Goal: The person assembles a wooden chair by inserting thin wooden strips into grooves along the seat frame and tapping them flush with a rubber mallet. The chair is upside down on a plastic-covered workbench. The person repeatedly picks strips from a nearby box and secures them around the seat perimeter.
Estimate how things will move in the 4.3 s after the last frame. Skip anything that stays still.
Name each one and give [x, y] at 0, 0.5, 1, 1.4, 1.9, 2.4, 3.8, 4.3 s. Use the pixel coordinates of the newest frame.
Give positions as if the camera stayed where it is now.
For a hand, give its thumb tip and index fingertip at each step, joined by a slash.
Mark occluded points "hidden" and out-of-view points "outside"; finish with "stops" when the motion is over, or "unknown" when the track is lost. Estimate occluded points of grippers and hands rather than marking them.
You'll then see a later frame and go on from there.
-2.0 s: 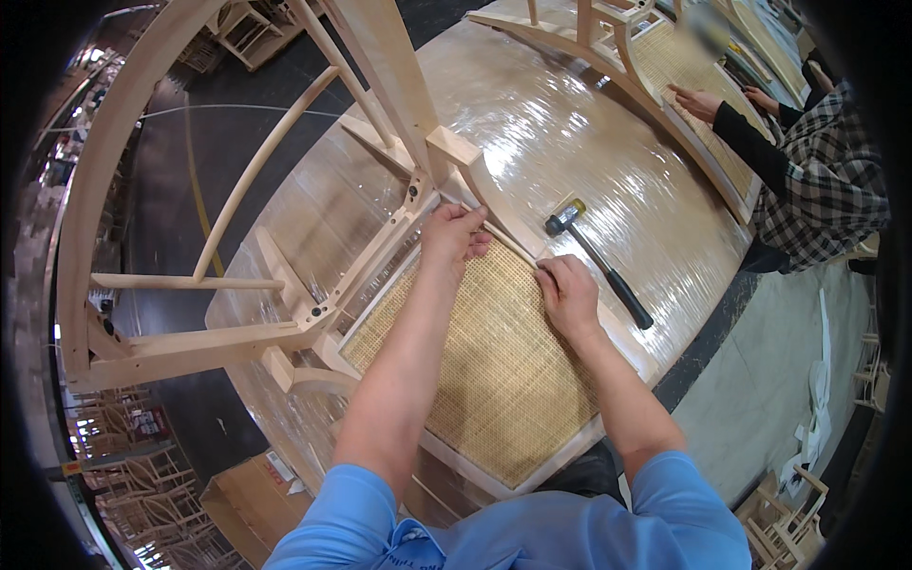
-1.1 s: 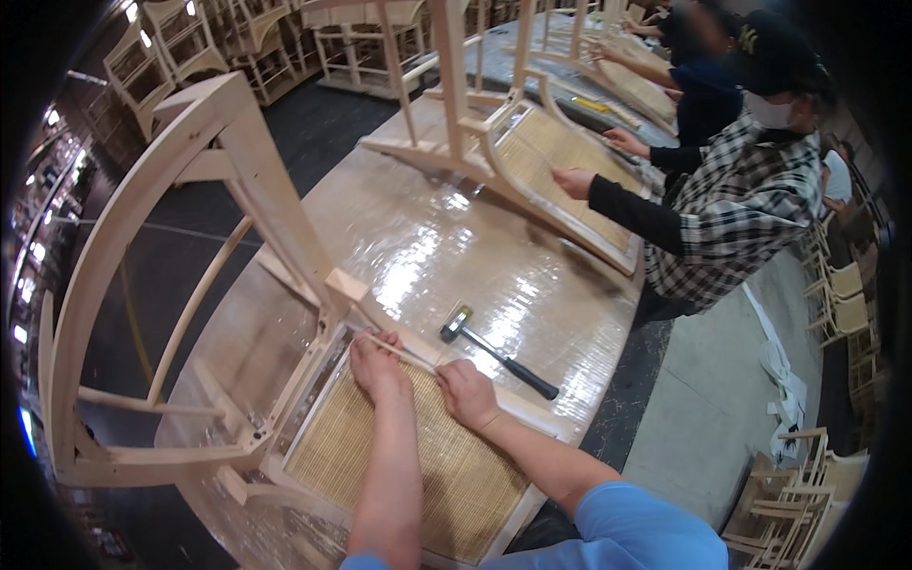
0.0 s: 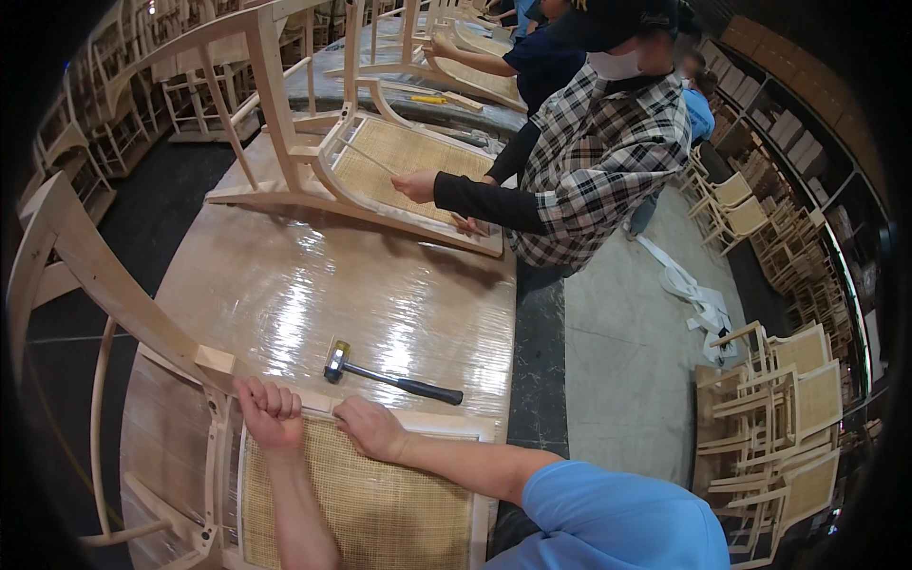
rubber mallet with black grip: [385, 379] [385, 379] [385, 379] [385, 379] [385, 379] [385, 379] [408, 397] [410, 404]
thin wooden strip: [333, 415] [333, 417] [332, 423] [325, 425] [319, 422] [324, 424] [347, 433] [347, 433]
left hand: [232, 378]/[256, 403] [241, 395]/[256, 393] [256, 390]/[267, 389] [256, 396]/[261, 387] [284, 416]/[271, 392] [287, 413]/[272, 392] [271, 413]/[266, 392] [269, 407]/[265, 387]
right hand: [338, 422]/[336, 411] [337, 423]/[335, 412] [351, 420]/[347, 411] [349, 419]/[342, 411] [351, 413]/[345, 406] [353, 410]/[345, 404] [444, 428]/[441, 429] [439, 444]/[431, 430]

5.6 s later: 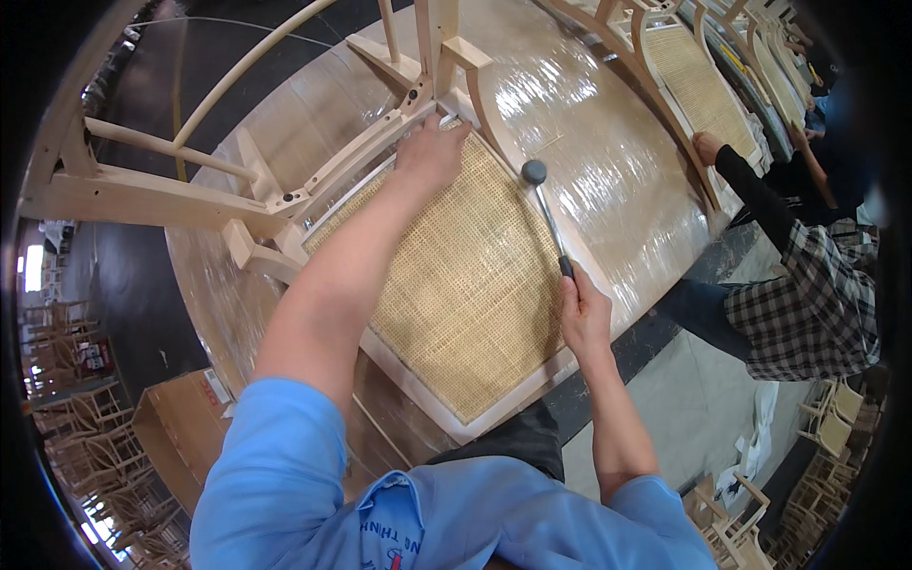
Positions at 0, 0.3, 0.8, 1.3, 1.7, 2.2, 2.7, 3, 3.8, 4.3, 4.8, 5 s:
rubber mallet with black grip: [551, 228] [543, 227] [552, 217] [538, 215] [556, 204] [531, 204] [545, 221] [540, 224] [574, 97] [580, 130] [611, 183] [630, 176]
small wooden block: [297, 364] [297, 364] [297, 364] [297, 364] [297, 364] [283, 350] [393, 141] [448, 91] [473, 96] [488, 118] [513, 141] [512, 149]
left hand: [458, 138]/[467, 124] [459, 137]/[471, 126] [458, 147]/[477, 131] [445, 143]/[465, 121] [431, 388]/[429, 371] [303, 346]/[270, 340] [422, 150]/[377, 118] [475, 104]/[445, 73] [487, 120]/[462, 90] [503, 141]/[476, 107] [525, 160]/[501, 126] [525, 169]/[502, 136]
right hand: [568, 277]/[571, 260] [559, 280]/[561, 263] [564, 270]/[566, 256] [556, 264]/[560, 249] [568, 246]/[563, 251] [547, 246]/[546, 237] [558, 265]/[558, 248] [558, 269]/[558, 254] [604, 174]/[599, 149] [615, 204]/[607, 182] [635, 240]/[630, 217] [643, 260]/[636, 234]

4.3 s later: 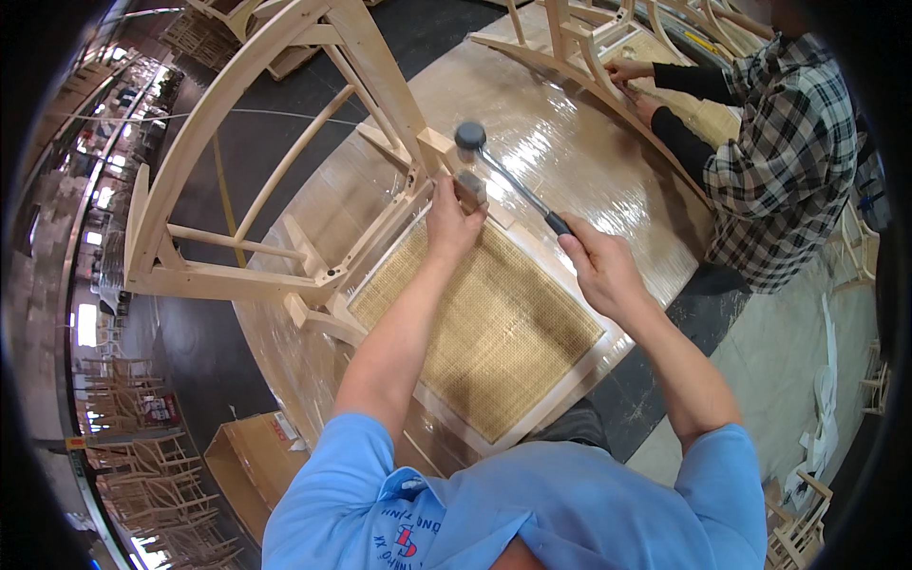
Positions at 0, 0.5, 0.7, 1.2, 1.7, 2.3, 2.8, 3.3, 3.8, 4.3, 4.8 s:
rubber mallet with black grip: [520, 190] [550, 225] [559, 215] [585, 251] [614, 305] [640, 328] [673, 350] [629, 291] [544, 193] [479, 144] [505, 189]
small wooden block: [469, 190] [494, 206] [496, 213] [527, 234] [567, 271] [606, 312] [623, 331] [461, 232] [433, 164] [432, 166] [458, 184]
left hand: [486, 204]/[460, 182] [507, 216]/[481, 193] [509, 224]/[484, 201] [535, 244]/[511, 221] [567, 272]/[546, 250] [590, 307]/[574, 287] [614, 327]/[597, 306] [484, 230]/[449, 216] [454, 179]/[428, 159] [457, 184]/[430, 163] [477, 201]/[450, 178]
right hand: [562, 240]/[560, 223] [585, 266]/[582, 247] [592, 281]/[588, 260] [608, 308]/[610, 283] [637, 350]/[638, 324] [665, 368]/[664, 341] [690, 391]/[690, 368] [659, 337]/[651, 315] [590, 244]/[577, 219] [531, 187]/[520, 165] [554, 224]/[544, 201]

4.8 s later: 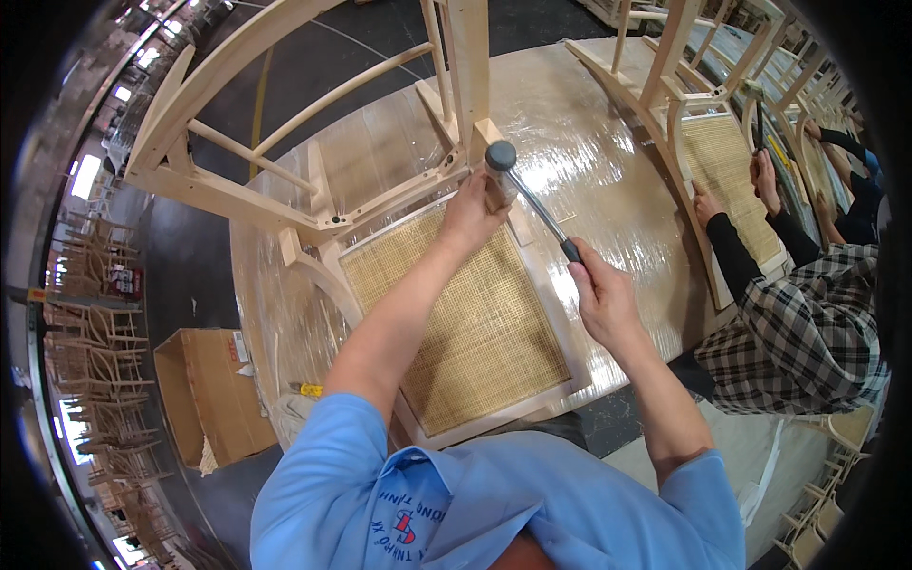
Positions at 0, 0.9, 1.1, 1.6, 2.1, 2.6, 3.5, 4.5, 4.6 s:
rubber mallet with black grip: [542, 212] [588, 289] [596, 320] [628, 387] [499, 426] [366, 348] [514, 420] [488, 480] [482, 485]
small wooden block: [499, 190] [538, 247] [546, 271] [555, 364] [329, 400] [302, 339] [310, 364] stops
thin wooden strip: hidden hidden hidden [361, 381] [361, 381] [361, 381] [395, 393] [388, 349] [387, 345]
left hand: [507, 207]/[490, 173] [540, 255]/[526, 223] [550, 280]/[539, 243] [561, 370]/[543, 333] [344, 392]/[307, 379] [326, 346]/[318, 328] [407, 436]/[423, 438] [396, 377]/[423, 392] [396, 376]/[423, 391]
right hand: [574, 267]/[573, 240] [610, 345]/[613, 316] [613, 370]/[616, 345] [636, 430]/[637, 406] [528, 462]/[526, 436] [387, 390]/[389, 363] [484, 457]/[494, 447] [462, 499]/[466, 496] [457, 501]/[460, 498]

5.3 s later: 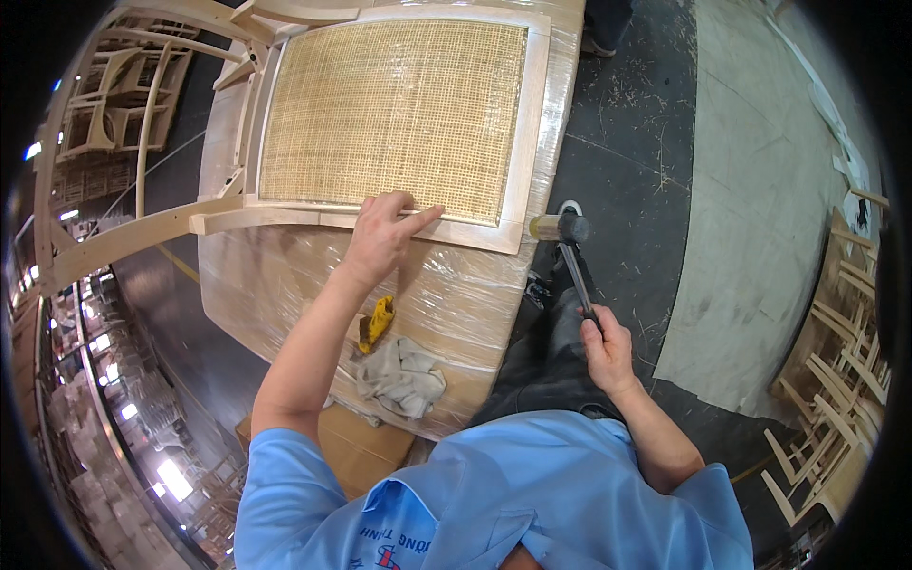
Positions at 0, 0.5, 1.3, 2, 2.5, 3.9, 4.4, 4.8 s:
rubber mallet with black grip: [576, 276] [547, 264] [545, 266] [581, 265] [571, 283] [529, 243] [556, 241] [526, 243]
left hand: [411, 226]/[441, 209] [414, 227]/[444, 209] [415, 226]/[447, 209] [402, 221]/[442, 205] [364, 225]/[403, 203] [404, 226]/[420, 193] [421, 230]/[427, 191] [420, 226]/[429, 188]
right hand: [583, 322]/[581, 312] [562, 304]/[563, 288] [564, 302]/[566, 279] [589, 314]/[591, 291] [581, 325]/[582, 307] [546, 286]/[546, 268] [553, 287]/[551, 259] [553, 280]/[550, 253]

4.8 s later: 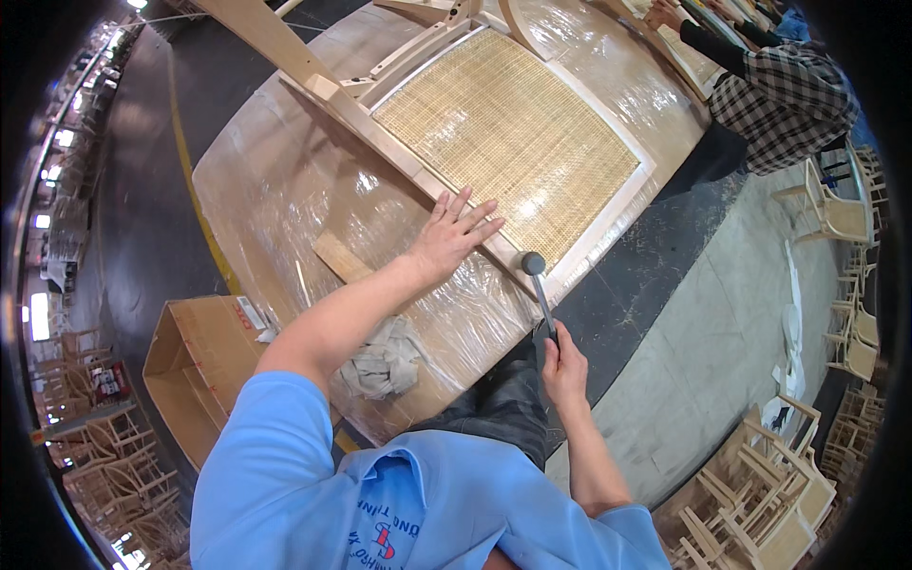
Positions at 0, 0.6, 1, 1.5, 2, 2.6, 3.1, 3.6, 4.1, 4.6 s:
rubber mallet with black grip: [543, 302] [596, 297] [590, 306] [581, 286] [571, 314] [562, 319] [487, 311] [444, 307] [467, 286] [467, 286]
thin wooden strip: [450, 190] [450, 190] [450, 190] [450, 190] [450, 190] [450, 190] [450, 190] [450, 190] [447, 182] [423, 162]
left hand: [469, 241]/[503, 218] [461, 241]/[500, 217] [464, 245]/[501, 220] [463, 241]/[497, 219] [466, 243]/[498, 219] [468, 243]/[497, 221] [416, 210]/[417, 189] [343, 160]/[337, 153] [363, 144]/[362, 140] [365, 146]/[368, 145]
right hand: [549, 340]/[555, 319] [574, 336]/[585, 314] [568, 333]/[577, 310] [579, 335]/[587, 314] [573, 357]/[585, 334] [562, 354]/[569, 333] [519, 336]/[512, 313] [497, 333]/[467, 309] [462, 217]/[461, 211] [423, 182]/[433, 181]

